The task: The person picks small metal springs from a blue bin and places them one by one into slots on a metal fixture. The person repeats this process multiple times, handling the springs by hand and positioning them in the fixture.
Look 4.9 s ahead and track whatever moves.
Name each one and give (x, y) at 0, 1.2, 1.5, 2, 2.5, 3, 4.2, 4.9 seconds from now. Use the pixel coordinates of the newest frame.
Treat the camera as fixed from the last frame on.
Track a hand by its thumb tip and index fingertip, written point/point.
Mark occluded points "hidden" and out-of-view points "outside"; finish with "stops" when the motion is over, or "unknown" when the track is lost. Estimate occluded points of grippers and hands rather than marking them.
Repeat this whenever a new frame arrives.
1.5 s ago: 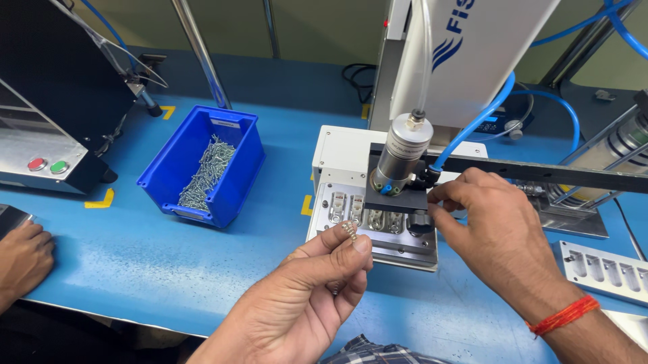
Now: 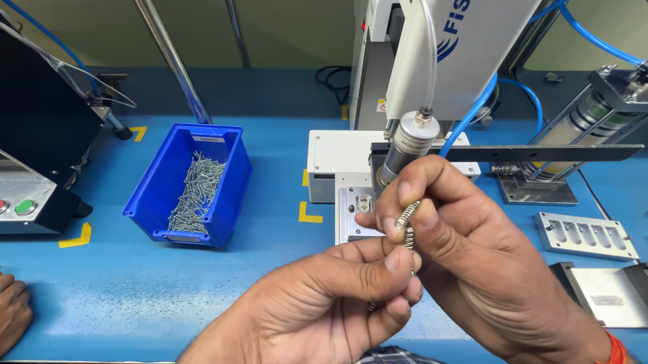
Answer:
bunch of small metal springs: (407, 248) (344, 255) (348, 253) (354, 251) (349, 253) (345, 261) (312, 279) (308, 277)
small metal spring: (407, 214) (476, 187) (484, 183) (469, 194) (471, 190) (473, 187) (383, 206) hidden
left hand: (398, 259)/(406, 253) (348, 249)/(357, 240) (349, 248)/(358, 239) (356, 246)/(366, 237) (351, 245)/(363, 239) (344, 251)/(359, 243) (318, 254)/(338, 256) (322, 238)/(341, 247)
right hand: (418, 203)/(401, 201) (457, 197)/(458, 200) (508, 185)/(499, 189) (472, 205)/(472, 204) (463, 207)/(469, 212) (474, 201)/(477, 198) (384, 214)/(391, 200) (383, 212)/(386, 200)

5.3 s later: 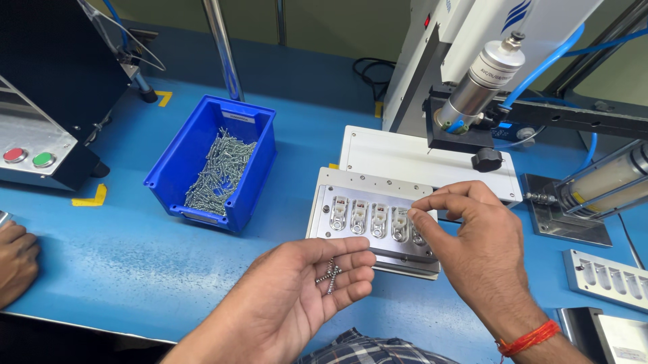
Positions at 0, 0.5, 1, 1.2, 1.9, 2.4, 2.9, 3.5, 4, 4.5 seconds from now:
bunch of small metal springs: (330, 275) (327, 275) (331, 277) (329, 277) (324, 275) (321, 275) (331, 253) hidden hidden hidden
left hand: (335, 240)/(364, 251) (332, 240)/(359, 249) (338, 242)/(352, 242) (341, 240)/(355, 239) (329, 253)/(346, 230) (313, 258)/(319, 228) (317, 238)/(323, 205) (339, 249)/(340, 235) (313, 251)/(310, 243) (338, 238)/(332, 234)
right hand: (408, 216)/(417, 215) (404, 216)/(414, 210) (398, 220)/(404, 211) (395, 220)/(397, 194) (402, 209)/(405, 195) (381, 217)/(388, 209) (357, 261)/(354, 221) (387, 211)/(388, 195) (359, 214)/(363, 201) (361, 253)/(359, 243)

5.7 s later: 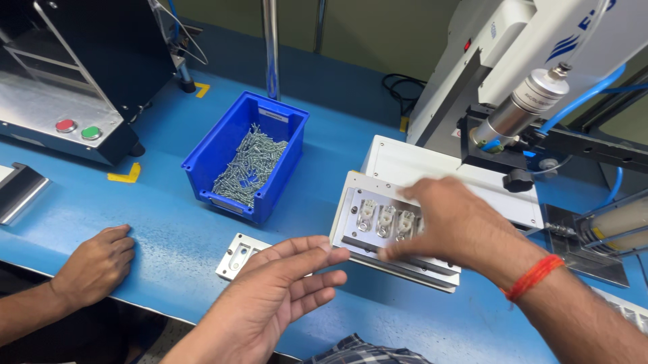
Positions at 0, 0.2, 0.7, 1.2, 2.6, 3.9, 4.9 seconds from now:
slotted metal fixture with white parts: (401, 224) (404, 223) (276, 170) (231, 161) (205, 156) hidden hidden
empty slotted metal fixture: (243, 258) (243, 258) (243, 258) (243, 258) (474, 291) (552, 291) (552, 291)
left hand: (318, 242)/(326, 246) (322, 246)/(330, 254) (281, 184)/(298, 188) (220, 162)/(232, 164) (306, 296)/(301, 287) (257, 187)/(258, 169) (235, 144)/(255, 146)
right hand: (386, 262)/(404, 204) (400, 261)/(404, 198) (288, 211)/(312, 153) (372, 288)/(367, 252) (492, 322)/(469, 290) outside/(475, 331) outside/(471, 332)

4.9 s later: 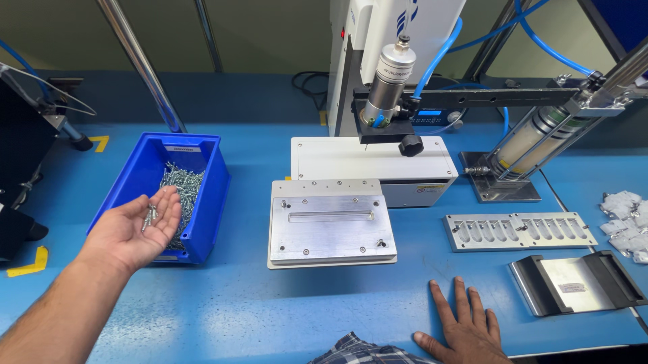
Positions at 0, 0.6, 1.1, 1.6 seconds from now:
bunch of small metal springs: (150, 215) (146, 207) (148, 205) (141, 226)
left hand: (144, 194)/(169, 189) (129, 193)/(161, 176) (129, 190)/(162, 174) (139, 198)/(151, 190)

